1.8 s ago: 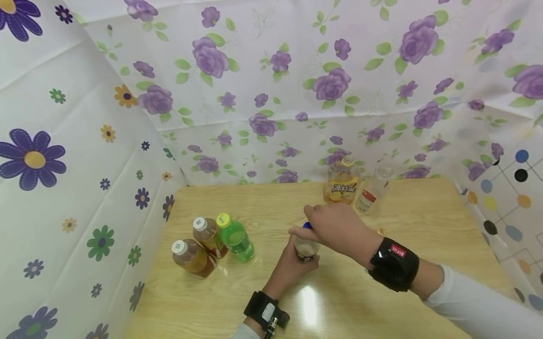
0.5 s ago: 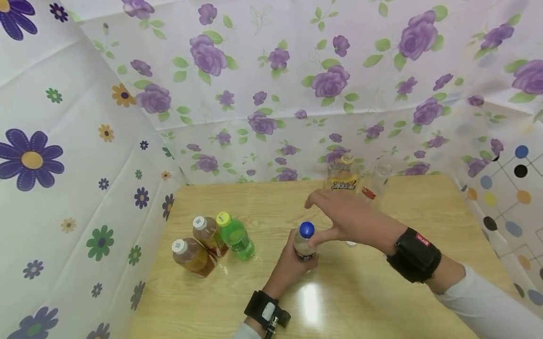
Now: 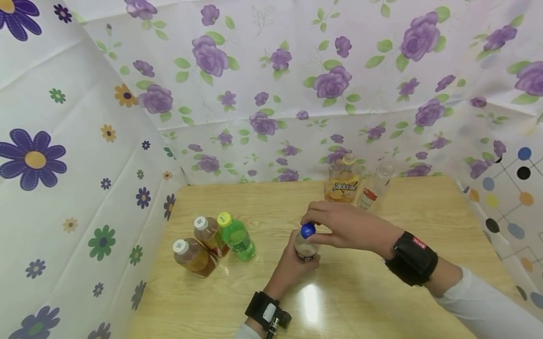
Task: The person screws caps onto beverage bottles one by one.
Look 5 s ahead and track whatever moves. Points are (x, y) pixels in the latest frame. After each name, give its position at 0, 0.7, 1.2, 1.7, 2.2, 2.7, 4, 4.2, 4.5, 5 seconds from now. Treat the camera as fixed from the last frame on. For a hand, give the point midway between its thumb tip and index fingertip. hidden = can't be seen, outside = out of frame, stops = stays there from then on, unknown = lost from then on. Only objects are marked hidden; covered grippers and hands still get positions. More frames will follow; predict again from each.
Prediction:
blue bottle cap: (308, 231) (307, 229) (304, 228) (308, 235) (306, 234) hidden (313, 233) (315, 230) (318, 224) (319, 233)
right hand: (302, 234) (301, 232) (297, 225) (300, 235) (300, 229) (301, 230) (304, 230) (306, 229) (311, 220) (311, 231)

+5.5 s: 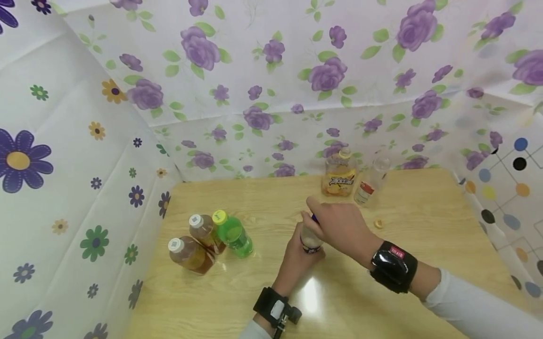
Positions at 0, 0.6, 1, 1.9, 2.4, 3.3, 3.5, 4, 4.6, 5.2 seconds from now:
blue bottle cap: (315, 219) (314, 224) (313, 227) (312, 225) (310, 237) hidden hidden (304, 227) (297, 221) (278, 212)
clear bottle with dark label: (311, 240) (311, 243) (309, 245) (308, 245) (305, 250) (309, 249) (309, 246) (303, 245) (294, 238) (279, 228)
left hand: (315, 236) (316, 239) (314, 239) (314, 240) (312, 241) (313, 242) (313, 241) (309, 234) (299, 231) (284, 222)
right hand: (308, 215) (310, 221) (305, 226) (307, 222) (299, 234) (304, 227) (306, 222) (296, 223) (284, 221) (283, 216)

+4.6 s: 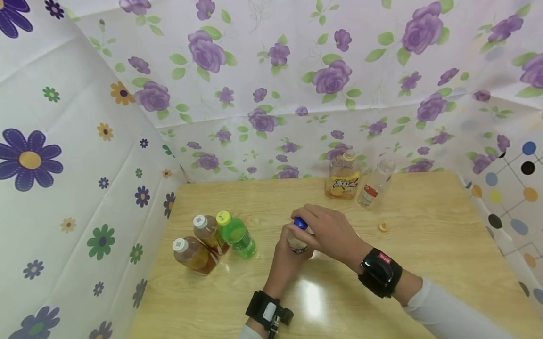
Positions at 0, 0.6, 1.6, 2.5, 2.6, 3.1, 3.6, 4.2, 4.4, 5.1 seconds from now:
blue bottle cap: (300, 223) (281, 213) (251, 206) (248, 210) (249, 211) (253, 215) (251, 209) stops
clear bottle with dark label: (297, 240) (282, 229) (258, 221) (256, 224) (257, 224) (258, 226) stops
green bottle with yellow cap: (237, 235) (237, 235) (228, 236) (225, 238) (225, 238) (225, 239) (225, 240) (222, 244) stops
clear bottle with red label: (375, 184) (375, 184) (375, 184) (376, 184) (376, 184) (376, 184) (376, 186) (376, 187) (375, 188) (361, 197)
left hand: (303, 233) (287, 224) (261, 214) (258, 217) (258, 217) (259, 219) (261, 227) (264, 244) (270, 250) (285, 253)
right hand: (287, 223) (287, 217) (371, 200) (376, 179) (375, 179) (369, 180) (370, 180) (370, 182) (369, 183) (352, 192)

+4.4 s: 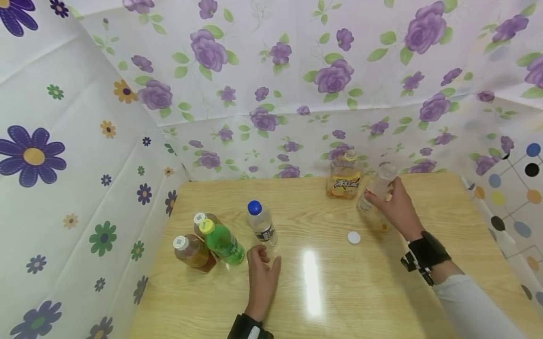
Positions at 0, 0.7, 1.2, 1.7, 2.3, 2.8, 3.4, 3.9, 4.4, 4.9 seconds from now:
clear bottle with red label: (376, 188) (361, 197) (344, 214) (324, 237) (313, 244) (310, 240) (302, 243) stops
left hand: (270, 249) (285, 253) (293, 248) (304, 248) (309, 244) (307, 240) (301, 240) stops
right hand: (370, 183) (352, 192) (335, 207) (318, 231) (308, 241) (310, 238) (345, 220) (353, 220) (342, 236) (344, 232)

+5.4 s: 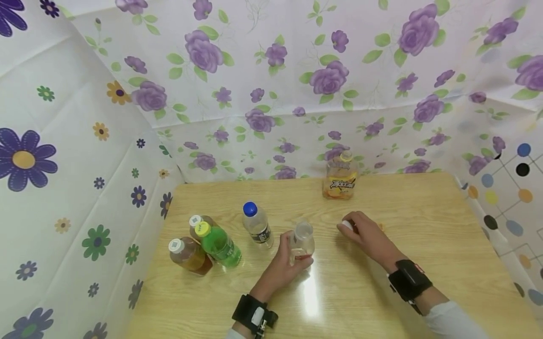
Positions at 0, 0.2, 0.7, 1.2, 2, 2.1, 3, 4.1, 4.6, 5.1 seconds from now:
white bottle cap: (346, 225) (342, 222) (324, 221) (310, 233) (308, 231) (307, 231) (304, 233) stops
right hand: (335, 223) (332, 219) (314, 220) (301, 232) (299, 232) stops

